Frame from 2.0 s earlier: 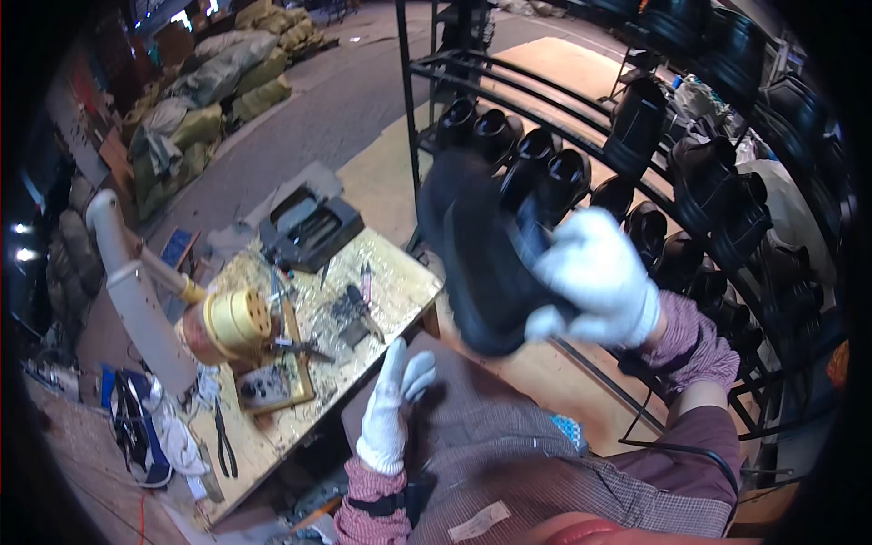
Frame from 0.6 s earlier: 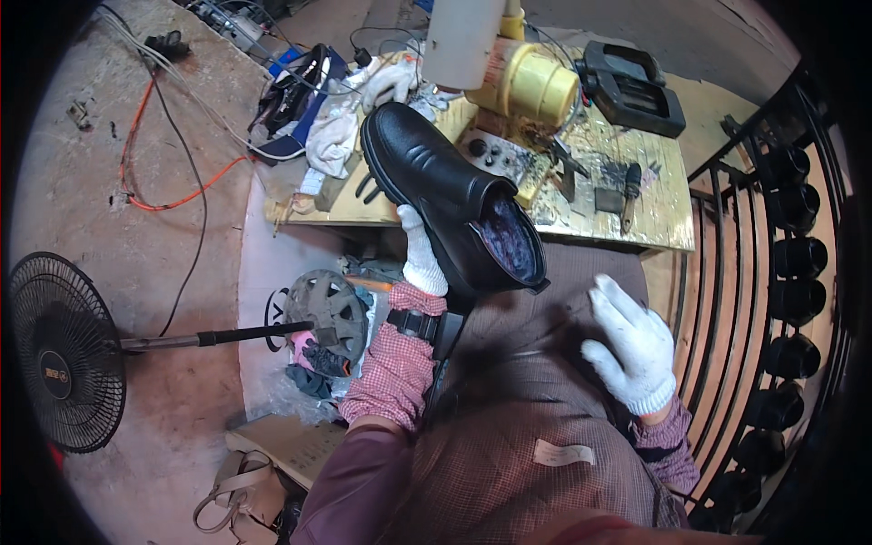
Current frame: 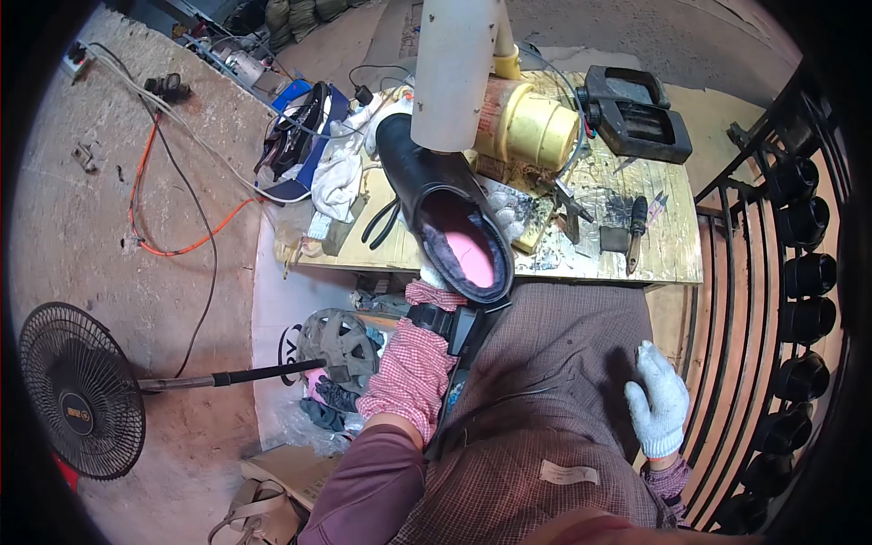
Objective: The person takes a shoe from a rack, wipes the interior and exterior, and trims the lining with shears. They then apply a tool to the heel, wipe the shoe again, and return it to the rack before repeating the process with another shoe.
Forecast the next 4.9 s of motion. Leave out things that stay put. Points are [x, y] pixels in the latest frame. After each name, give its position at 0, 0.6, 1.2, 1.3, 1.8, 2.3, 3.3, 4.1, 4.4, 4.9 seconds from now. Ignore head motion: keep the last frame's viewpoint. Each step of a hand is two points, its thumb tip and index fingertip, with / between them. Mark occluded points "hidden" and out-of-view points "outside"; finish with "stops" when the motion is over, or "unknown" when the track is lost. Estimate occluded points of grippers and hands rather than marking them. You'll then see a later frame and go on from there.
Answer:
black leather shoe: [443, 208] [448, 254] [388, 188] [391, 171] [382, 197] [412, 265] [591, 312] hidden hidden hidden
left hand: [445, 206]/[473, 199] [411, 240]/[446, 216] [368, 185]/[374, 183] [378, 162]/[366, 173] [344, 186]/[364, 173] [369, 263]/[418, 229] [534, 322]/[605, 292] [567, 307]/[602, 282] [599, 335]/[618, 309] [424, 305]/[476, 271]
right hand: [631, 382]/[644, 352] [614, 389]/[623, 357] [615, 385]/[623, 355] [616, 383]/[624, 353] [608, 386]/[616, 356] [609, 387]/[617, 357] [597, 433]/[588, 415] unknown

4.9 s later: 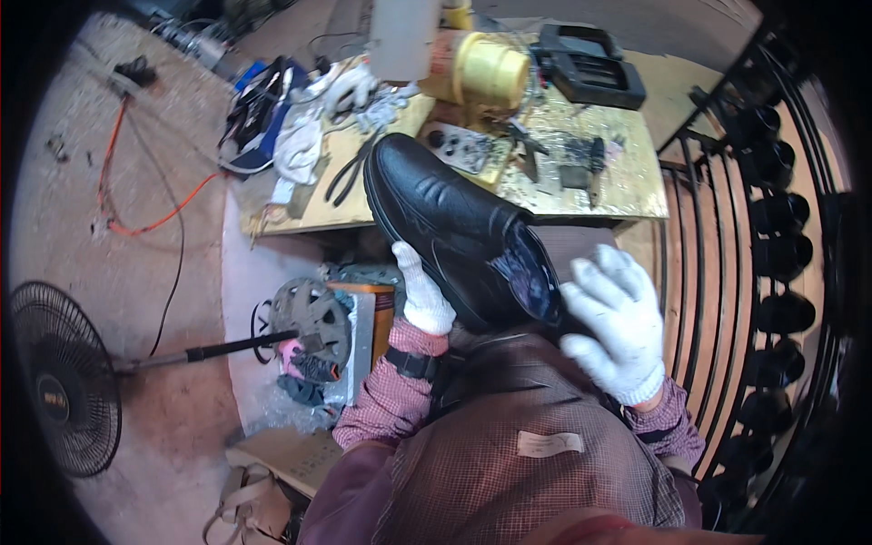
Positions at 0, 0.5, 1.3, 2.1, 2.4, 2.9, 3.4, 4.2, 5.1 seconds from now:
black leather shoe: [461, 232] [399, 148] [355, 153] [381, 151] [361, 159] [331, 136] [395, 230] [399, 190] hidden
left hand: [390, 242]/[439, 211] [338, 154]/[378, 141] [315, 152]/[337, 137] [355, 149]/[363, 143] [335, 152]/[334, 152] [277, 147]/[306, 132] [379, 224]/[408, 200] [347, 193]/[391, 168] [586, 250]/[602, 233]
right hand: [562, 344]/[575, 289] [622, 328]/[634, 303] [615, 321]/[624, 293] [490, 213]/[442, 174] [522, 277]/[487, 241] [610, 329]/[620, 287] [596, 316]/[595, 270] [587, 313]/[589, 262] unknown

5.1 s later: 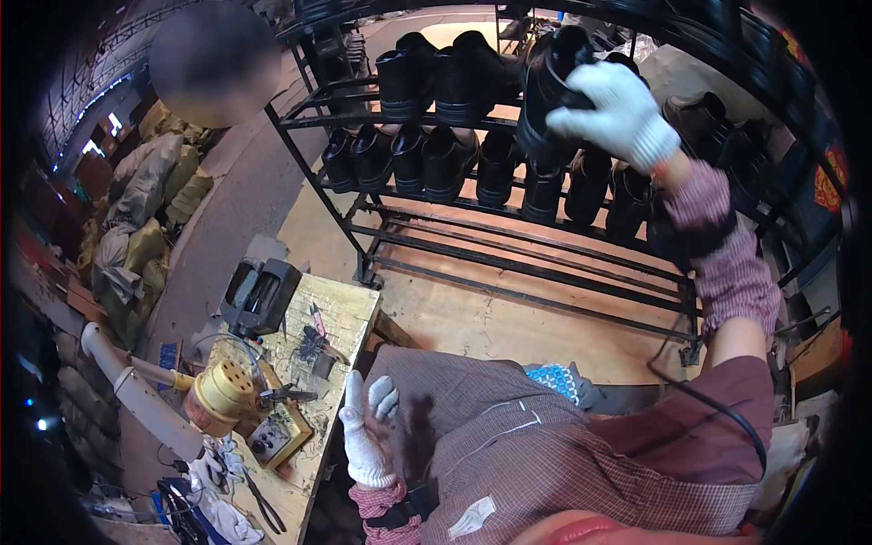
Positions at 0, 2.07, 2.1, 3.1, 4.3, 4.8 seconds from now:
black leather shoe: [621, 71] [211, 471] [212, 471] [169, 478] [205, 497] [315, 514]
left hand: [335, 409]/[352, 375] [242, 479]/[243, 449] [242, 475]/[244, 449] [189, 480]/[206, 510] [212, 527]/[213, 499] [306, 509]/[316, 475]
right hand: [554, 117]/[576, 99] [419, 383]/[402, 365] [418, 384]/[401, 367] [414, 398]/[394, 382] [443, 380]/[413, 363] [423, 410]/[381, 406]

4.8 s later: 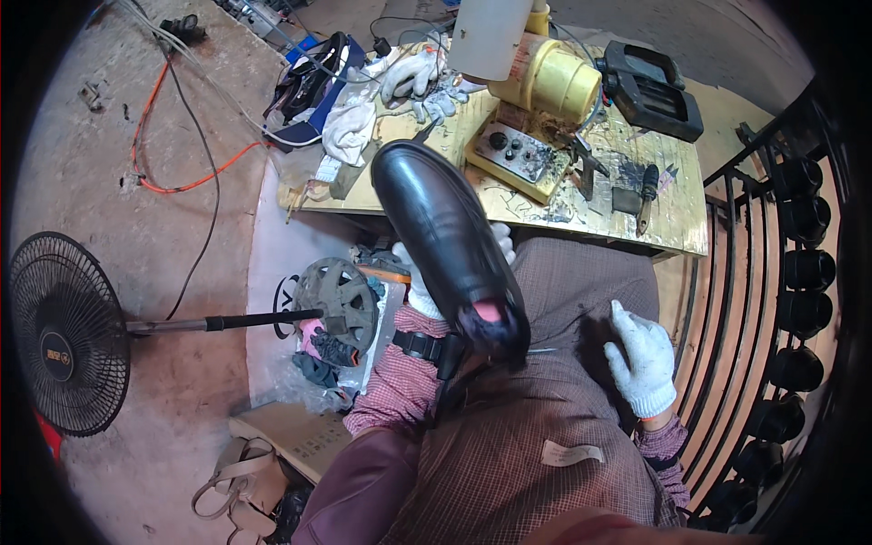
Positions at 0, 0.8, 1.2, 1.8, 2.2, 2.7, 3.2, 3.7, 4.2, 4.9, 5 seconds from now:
black leather shoe: [450, 252] [528, 243] [727, 471] hidden hidden hidden hidden hidden hidden hidden hidden
black leather shoe: hidden hidden hidden hidden hidden [530, 250] [471, 146] [463, 146] [423, 100] [454, 149] [434, 151]
left hand: [443, 227]/[491, 223] [473, 234]/[521, 230] [637, 322]/[657, 294] [635, 290]/[654, 276] [629, 305]/[650, 287] [457, 255]/[535, 227] [406, 145]/[455, 137] [414, 140]/[446, 136] [401, 86]/[374, 105] [442, 154]/[407, 155] [414, 138]/[381, 153]
right hand: [613, 349]/[617, 305] [589, 382]/[578, 341] outside/[709, 538] unknown

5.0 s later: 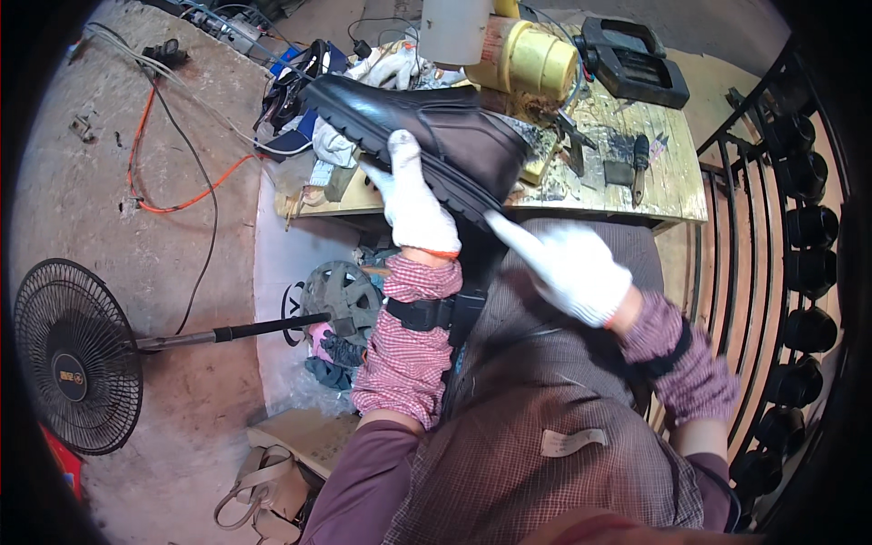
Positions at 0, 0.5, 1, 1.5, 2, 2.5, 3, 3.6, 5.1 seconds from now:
black leather shoe: [417, 142] [400, 91] [453, 185] [434, 126] [450, 157] [474, 225] [458, 199] [432, 226] hidden
left hand: [396, 131]/[369, 151] [370, 89]/[351, 124] [399, 203]/[443, 175] [407, 133]/[435, 114] [438, 138]/[473, 123] [469, 207]/[504, 198] [438, 184]/[472, 169] [432, 199]/[474, 189] [677, 272]/[691, 255]
right hand: [531, 261]/[497, 216] [643, 333]/[657, 292] [615, 324]/[618, 277] [637, 336]/[648, 294] [623, 317]/[626, 275] [583, 241]/[576, 180] [640, 360]/[627, 315] [627, 311]/[623, 271] unknown

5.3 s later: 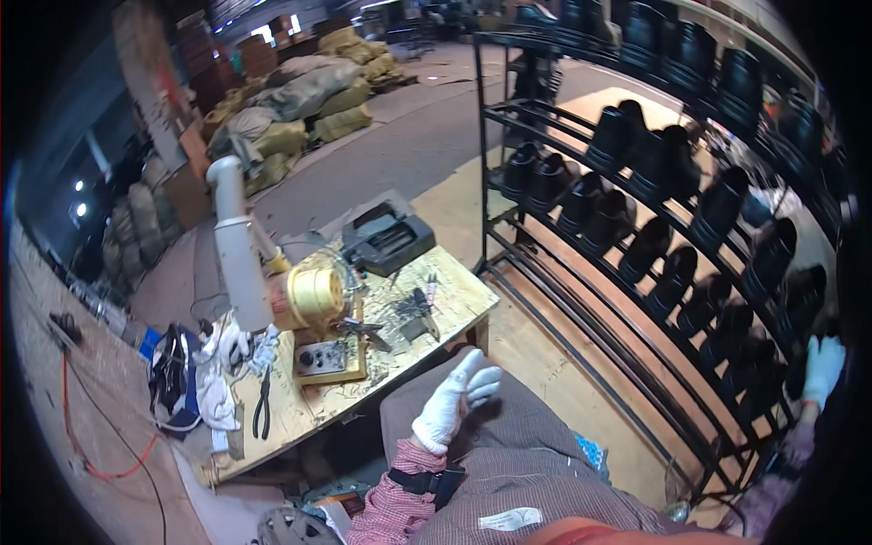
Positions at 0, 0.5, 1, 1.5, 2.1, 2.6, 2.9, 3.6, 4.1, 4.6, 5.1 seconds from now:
black leather shoe: [809, 362] [448, 357] [320, 398] [291, 379] [297, 399] [277, 399] [243, 375] [366, 455] [406, 447] [400, 448] [399, 449]
small black-handled brush: [426, 313] [426, 313] [426, 313] [426, 313] [426, 313] [426, 313] [426, 313] [426, 305] [442, 401] [425, 428] [422, 446]
left hand: [460, 366]/[475, 355] [397, 402]/[411, 376] [279, 419]/[305, 388] [265, 388]/[292, 359] [282, 398]/[297, 374] [245, 409]/[264, 389] [229, 371]/[221, 397] [329, 455]/[346, 439] [368, 448]/[384, 449] [367, 439]/[369, 466] [366, 439]/[366, 467]
right hand: [818, 340]/[827, 343] [522, 405]/[525, 378] [484, 383]/[475, 369] [499, 385]/[498, 369] [501, 402]/[490, 385] [503, 406]/[494, 391] unknown

